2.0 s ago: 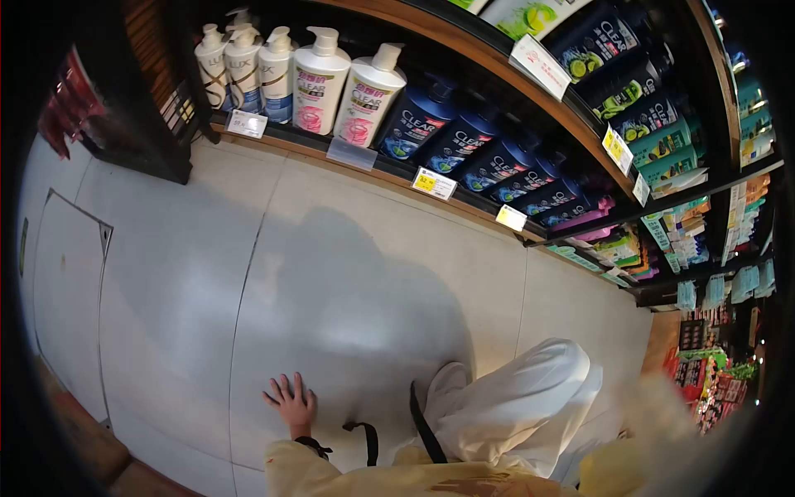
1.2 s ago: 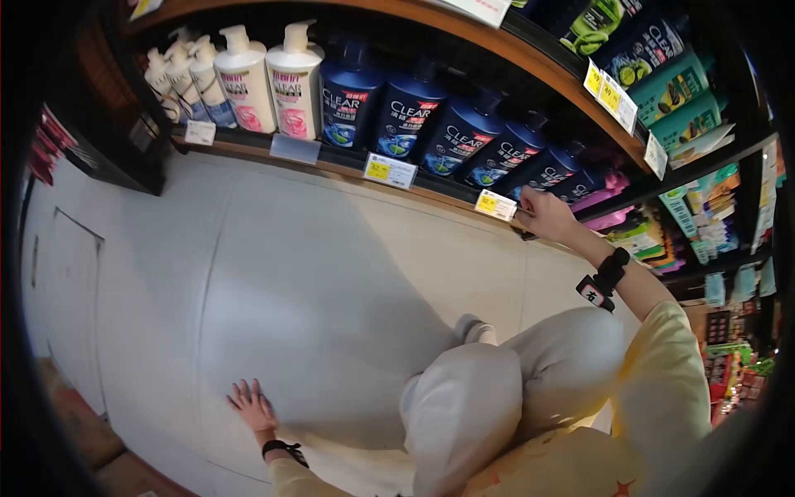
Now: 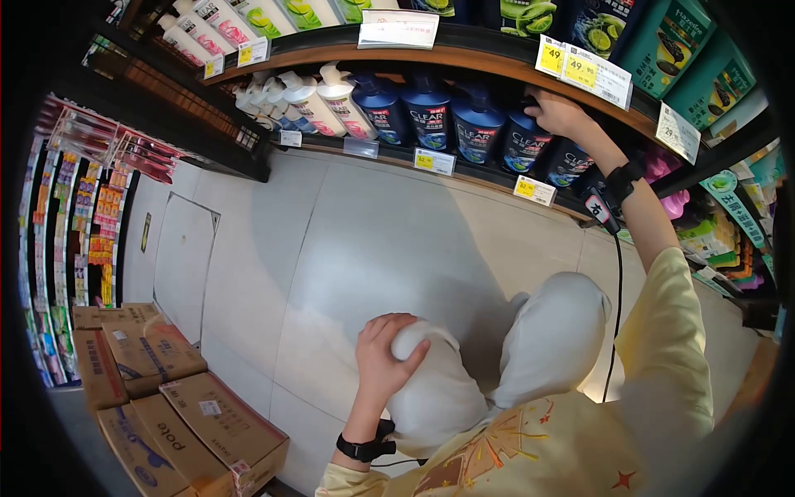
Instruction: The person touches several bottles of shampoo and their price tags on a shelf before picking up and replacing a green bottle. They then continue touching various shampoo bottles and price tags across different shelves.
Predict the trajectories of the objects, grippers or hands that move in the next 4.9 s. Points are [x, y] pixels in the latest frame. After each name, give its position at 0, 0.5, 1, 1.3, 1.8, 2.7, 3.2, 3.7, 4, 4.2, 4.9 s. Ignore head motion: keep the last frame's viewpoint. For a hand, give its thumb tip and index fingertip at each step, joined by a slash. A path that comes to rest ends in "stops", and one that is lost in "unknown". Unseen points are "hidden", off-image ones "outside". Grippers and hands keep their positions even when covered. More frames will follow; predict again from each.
left hand: [422, 344]/[412, 322] [422, 337]/[412, 318] [420, 351]/[409, 331] [426, 375]/[413, 352] [431, 383]/[418, 358] [431, 380]/[419, 358] [431, 387]/[416, 366] [436, 386]/[428, 363] [429, 380]/[424, 358] stops
right hand: [529, 111]/[527, 92] [524, 112]/[527, 94] [496, 138]/[506, 111] [492, 137]/[511, 112] [489, 133]/[502, 100] [487, 129]/[502, 105] [490, 129]/[503, 109] [453, 180]/[453, 166] [429, 120]/[423, 87] [417, 108]/[431, 62] [411, 111]/[439, 65]

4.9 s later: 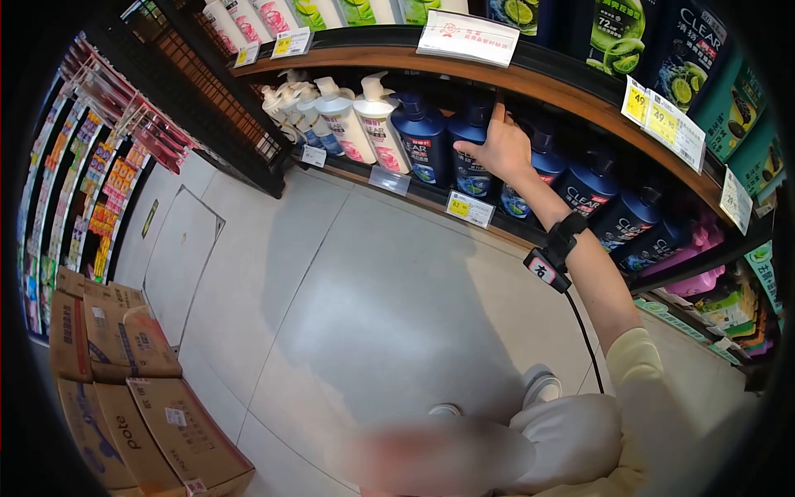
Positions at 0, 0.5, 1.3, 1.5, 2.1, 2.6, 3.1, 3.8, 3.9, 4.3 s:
right hand: [460, 146]/[498, 98] [463, 148]/[495, 113] [463, 155]/[496, 118] [462, 156]/[494, 121] [459, 156]/[491, 103] [461, 161]/[486, 94] [462, 155]/[489, 104] [457, 154]/[491, 101] [463, 170]/[484, 122] [588, 173]/[585, 153]

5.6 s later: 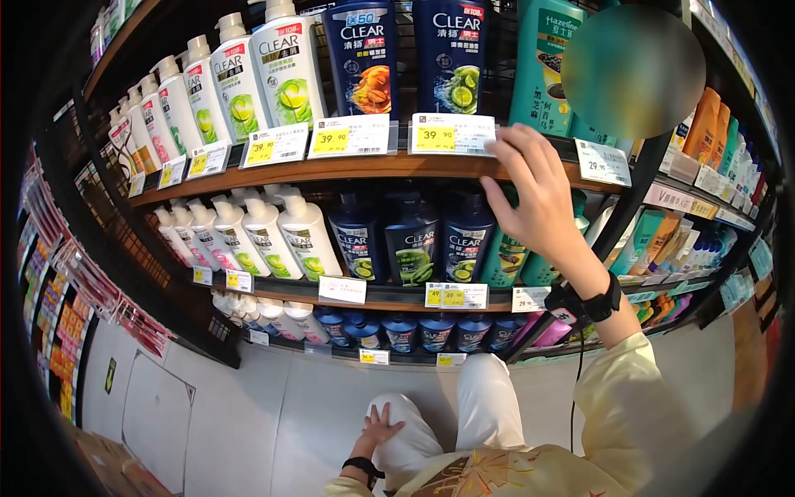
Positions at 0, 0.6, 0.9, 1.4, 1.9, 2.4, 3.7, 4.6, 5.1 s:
left hand: [406, 425]/[387, 404] [364, 264]/[342, 231] [373, 246]/[336, 199] [377, 243]/[332, 202] [372, 248]/[336, 214] [431, 275]/[390, 252] [417, 293]/[405, 280] [428, 318]/[408, 288] [420, 334]/[407, 291]
right hand: [497, 181]/[495, 149] [471, 173]/[479, 132] [471, 171]/[480, 130] [468, 171]/[481, 131] [468, 172]/[481, 131] [466, 172]/[479, 130] [466, 173]/[477, 134] [459, 208]/[464, 182] [457, 197]/[460, 182]

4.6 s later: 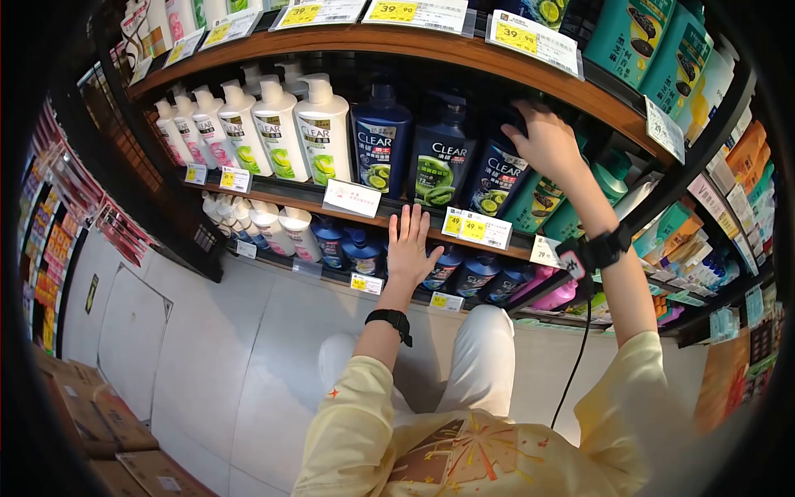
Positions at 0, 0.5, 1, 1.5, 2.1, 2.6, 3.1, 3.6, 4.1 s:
left hand: [439, 248]/[425, 210] [427, 265]/[424, 213] [434, 265]/[425, 213] [426, 259]/[426, 215] [424, 255]/[424, 216] [425, 254]/[424, 215] [422, 245]/[424, 217] stops
right hand: [510, 129]/[519, 105] [508, 118]/[511, 106] [501, 121]/[504, 109] [505, 88]/[510, 68] [501, 98]/[509, 77] [505, 93]/[511, 66] [543, 208]/[539, 165] [539, 308]/[537, 292] [474, 349]/[476, 330]

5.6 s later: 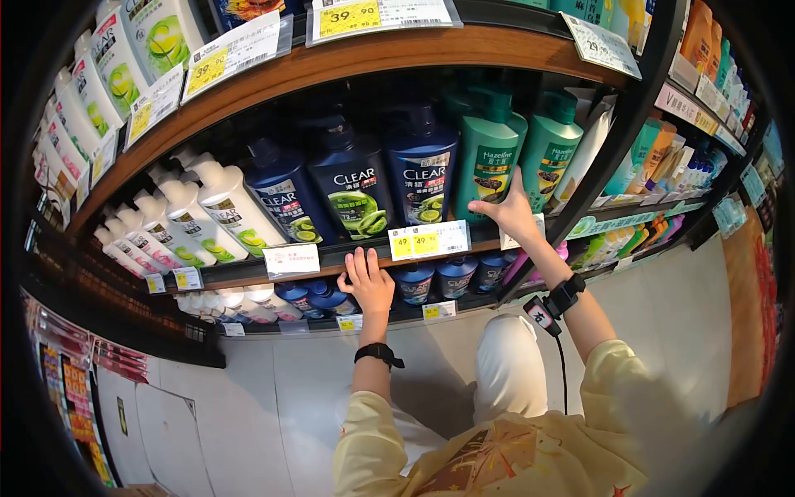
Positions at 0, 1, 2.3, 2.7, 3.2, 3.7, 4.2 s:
right hand: [470, 205]/[502, 162] [523, 190]/[569, 166] [509, 194]/[555, 168] [513, 199]/[555, 173] [513, 266]/[530, 234] [495, 339]/[503, 319] [483, 350]/[489, 328]

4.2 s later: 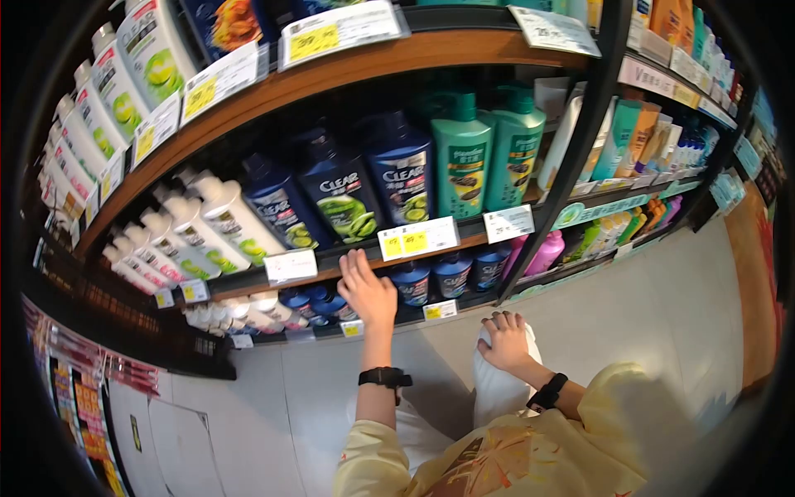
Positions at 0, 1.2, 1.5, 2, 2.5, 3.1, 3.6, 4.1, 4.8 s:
left hand: [378, 278]/[359, 250] [310, 281]/[284, 250] [297, 285]/[285, 251] [291, 277]/[288, 253] [301, 267]/[286, 251] [295, 269]/[293, 258] [301, 260]/[295, 258] [300, 257]/[288, 255] [297, 258]/[285, 254]
right hand: [481, 344]/[486, 322] [467, 346]/[469, 326] [470, 339]/[474, 319] [470, 335]/[475, 316] [474, 332]/[477, 315] [465, 337]/[463, 321] [457, 338]/[458, 319] [458, 344]/[458, 326] [456, 399]/[455, 391]

